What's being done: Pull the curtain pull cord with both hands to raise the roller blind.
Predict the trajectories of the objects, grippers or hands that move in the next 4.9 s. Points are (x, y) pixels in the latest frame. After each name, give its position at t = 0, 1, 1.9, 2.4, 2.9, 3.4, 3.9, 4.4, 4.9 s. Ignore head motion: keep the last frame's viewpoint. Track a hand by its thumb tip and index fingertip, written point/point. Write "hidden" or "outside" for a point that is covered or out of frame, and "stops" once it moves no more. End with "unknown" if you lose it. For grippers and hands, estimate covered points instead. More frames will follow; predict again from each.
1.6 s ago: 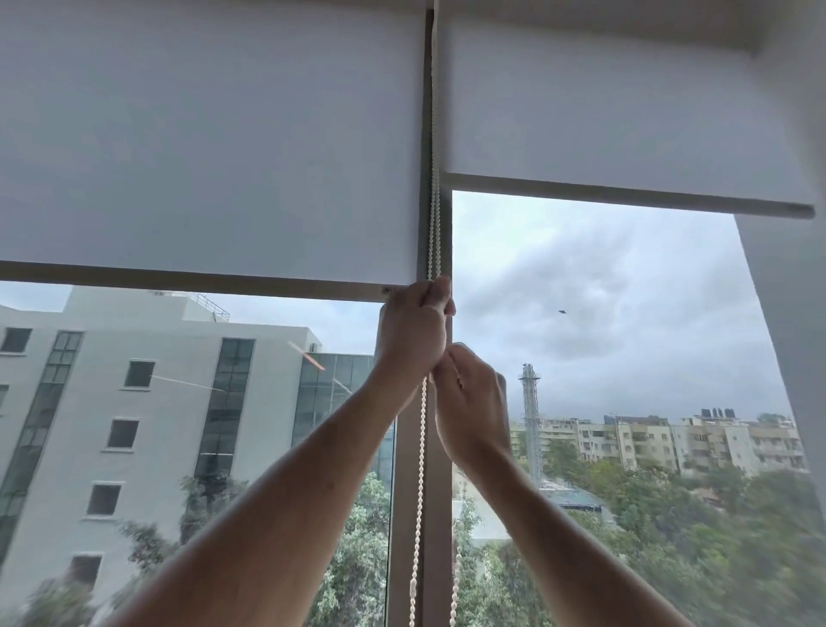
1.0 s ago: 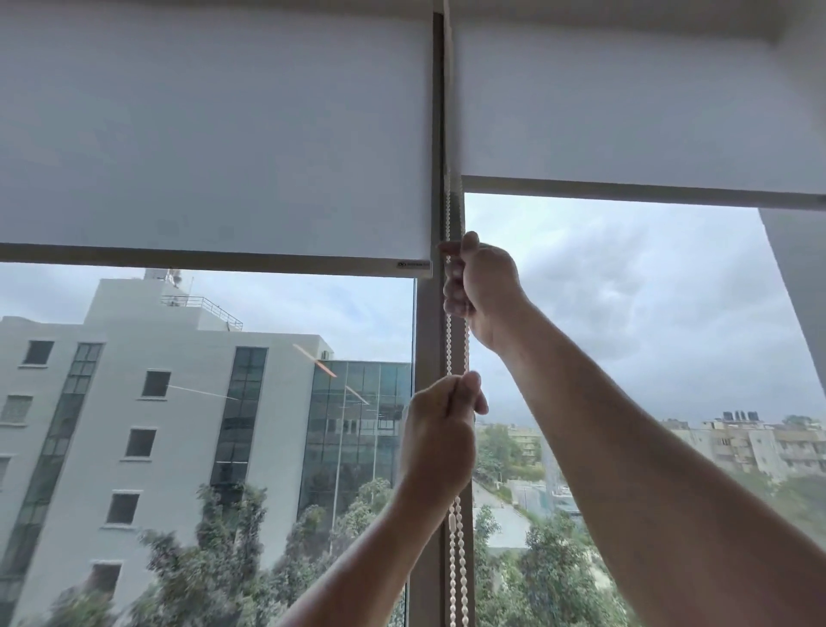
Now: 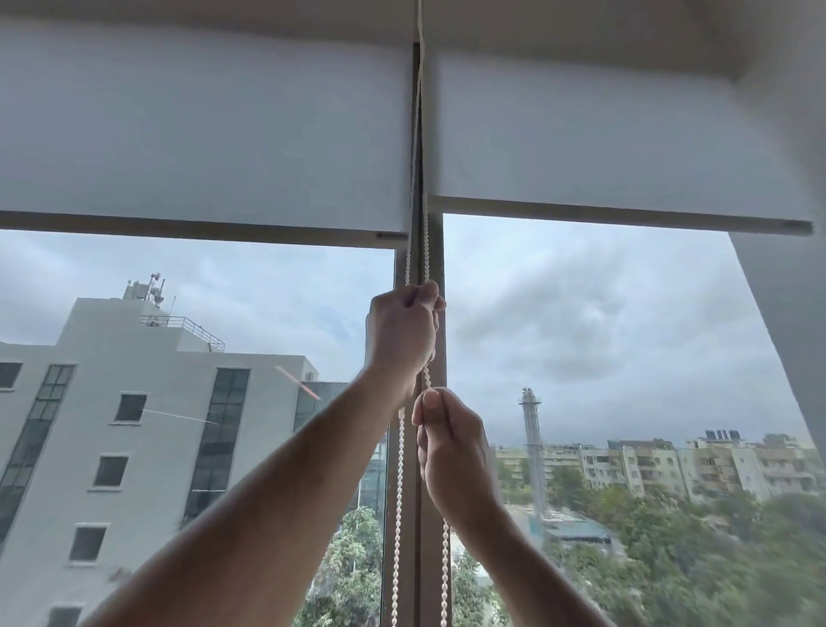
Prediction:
white beaded pull cord: (427, 375) (416, 356) (418, 252) (413, 291) (412, 276) (429, 219) (422, 272) (408, 252) (420, 209)
wide white roller blind: (206, 127) (188, 88) (172, 23) outside outside outside outside outside outside
left hand: (433, 286)/(448, 312) (386, 301)/(414, 344) (420, 266)/(437, 303) (423, 298)/(433, 340) (412, 183)/(426, 233) (429, 229)/(442, 267) (427, 289)/(430, 336) (382, 184)/(396, 226) (421, 214)/(432, 254)
right hand: (427, 393)/(416, 430) (427, 316)/(412, 328) (460, 229)/(429, 263) (426, 251)/(412, 240) (414, 305)/(402, 331) (460, 241)/(422, 279) (420, 196)/(408, 206) (426, 229)/(404, 243) (430, 292)/(413, 324)

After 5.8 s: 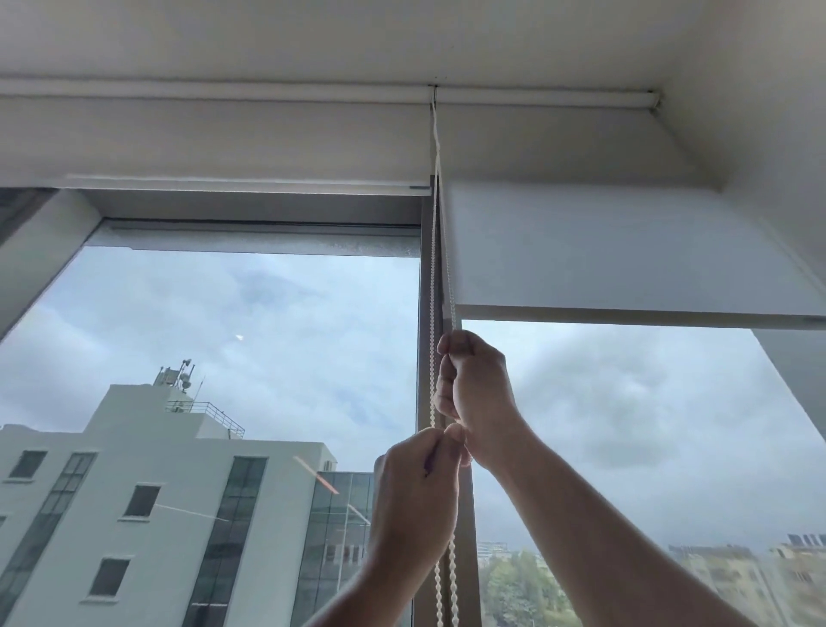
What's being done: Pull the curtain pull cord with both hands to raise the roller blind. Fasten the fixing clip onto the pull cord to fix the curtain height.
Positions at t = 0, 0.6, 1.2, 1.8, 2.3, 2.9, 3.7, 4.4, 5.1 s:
white beaded pull cord: (436, 394) (450, 350) (436, 377) (434, 521) outside outside outside outside outside
wide white roller blind: (216, 145) (234, 144) (227, 158) hidden hidden hidden hidden hidden hidden
left hand: (456, 424)/(456, 479) (463, 355)/(473, 387) (439, 381)/(453, 413) (448, 533)/(448, 553) outside outside outside outside outside
right hand: (457, 363)/(441, 357) (457, 432)/(448, 479) (437, 476)/(424, 512) (433, 583)/outside outside outside outside outside outside

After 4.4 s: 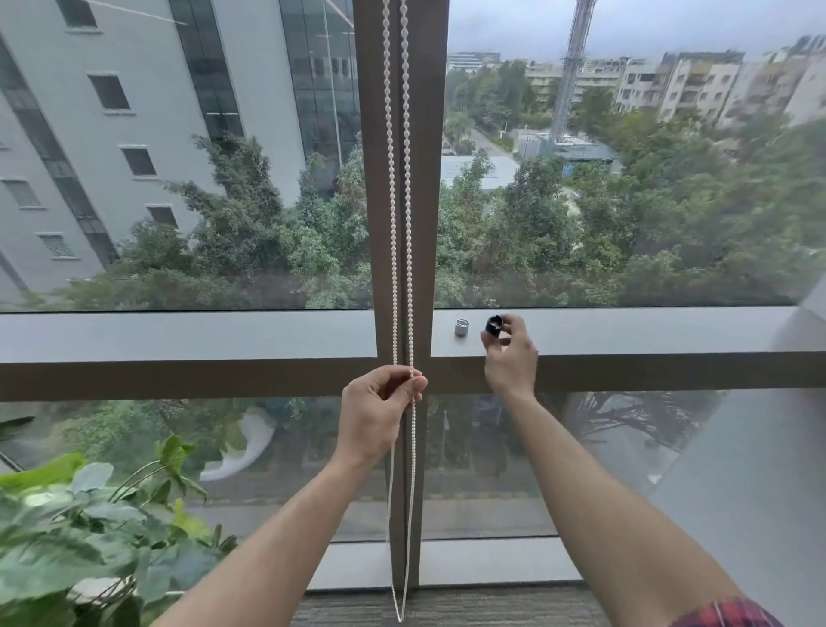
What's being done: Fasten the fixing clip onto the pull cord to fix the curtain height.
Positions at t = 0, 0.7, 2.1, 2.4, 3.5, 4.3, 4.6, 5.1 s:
white beaded pull cord: (409, 336) (389, 345) (394, 345) (388, 343) (392, 338) (399, 342) stops
black clip body: (496, 327) (409, 390) (379, 406) (381, 400) (389, 395) (391, 398) (391, 407) (386, 411)
small grey clip cap: (461, 328) (461, 328) (461, 328) (461, 328) (459, 327) (432, 367) (419, 382) (406, 387)
left hand: (422, 380)/(424, 376) (405, 390)/(401, 382) (402, 419)/(400, 376) (401, 413)/(396, 374) (412, 413)/(404, 374) (419, 409)/(407, 368) (420, 408)/(410, 369) (420, 399)/(414, 366)
right hand: (486, 333)/(493, 326) (405, 395)/(406, 376) (383, 414)/(399, 395) (396, 420)/(396, 395) (454, 331)/(460, 324) (421, 376)/(440, 360) (410, 393)/(412, 371) (401, 396)/(403, 378)

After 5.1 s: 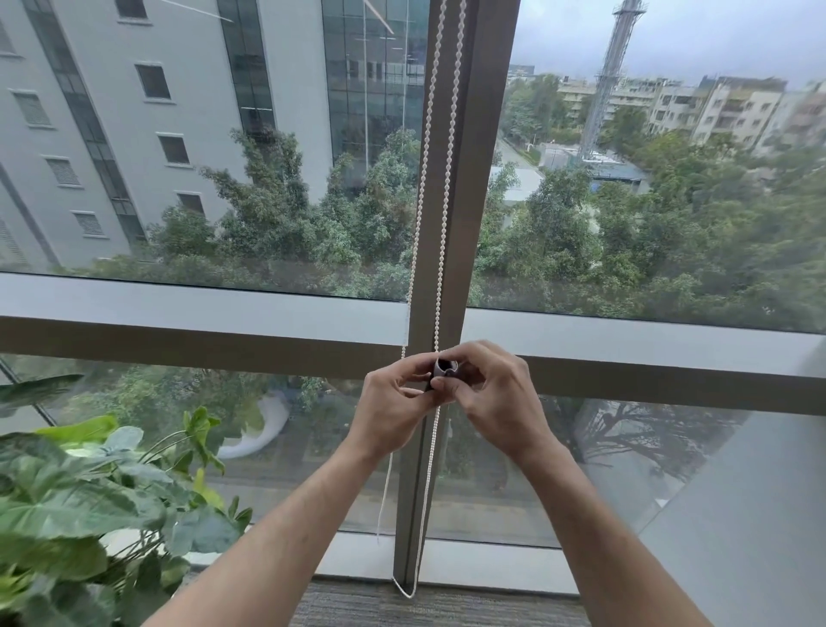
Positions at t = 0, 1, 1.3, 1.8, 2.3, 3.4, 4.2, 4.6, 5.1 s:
white beaded pull cord: (436, 330) (438, 328) (437, 329) (430, 328) (428, 332) (441, 363) (436, 423) (432, 458) (423, 498)
black clip body: (434, 383) (439, 389) (438, 390) (435, 394) (431, 400) (439, 433) (438, 500) (433, 529) (442, 573)
small grey clip cap: (444, 368) (436, 363) (434, 364) (430, 369) (427, 376) hidden (437, 492) (432, 522) (430, 570)
left hand: (455, 382)/(450, 352) (447, 394)/(448, 361) (445, 393)/(449, 364) (444, 395)/(447, 368) (442, 399)/(443, 368) (439, 412)/(448, 391) (437, 458)/(437, 453) (433, 489)/(433, 484) (427, 524)/(429, 523)
right hand: (437, 379)/(440, 362) (428, 421)/(428, 346) (433, 417)/(426, 348) (434, 421)/(422, 348) (441, 423)/(420, 355) (439, 404)/(435, 396) (431, 489)/(426, 487) (427, 527)/(424, 525) (423, 570)/(426, 566)

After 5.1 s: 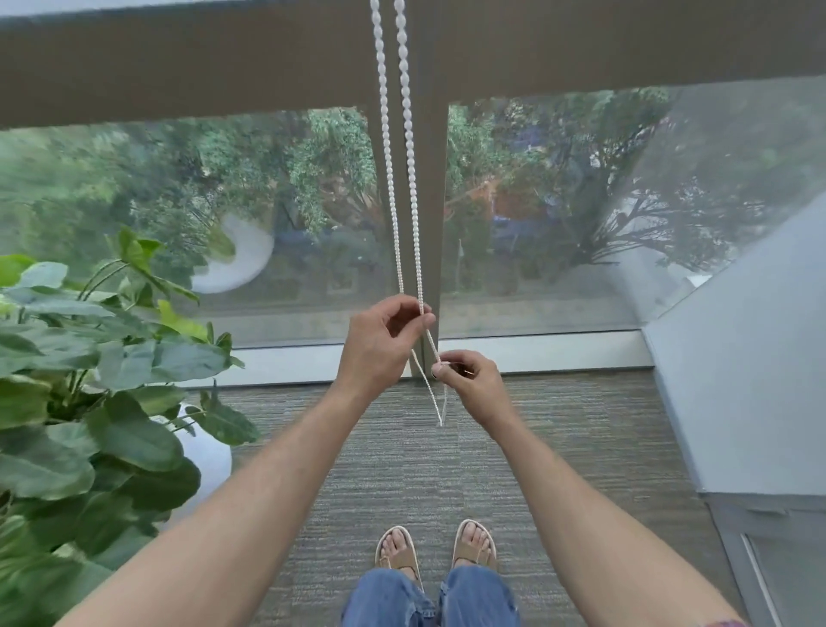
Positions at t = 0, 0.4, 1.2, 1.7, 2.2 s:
white beaded pull cord: (419, 284) (419, 328) (415, 350) (424, 337) (418, 217)
black clip body: (456, 370) (455, 398) (443, 417) (420, 412) (421, 393)
small grey clip cap: (439, 368) (440, 398) (434, 413) (428, 403) (420, 386)
left hand: (429, 316)/(431, 315) (430, 354)/(430, 353) (425, 371)/(427, 367) (432, 377)/(432, 371) (424, 345)/(417, 311)
right hand: (433, 369)/(436, 364) (436, 398)/(439, 393) (431, 409)/(431, 415) (418, 398)/(417, 399) (425, 335)/(432, 296)

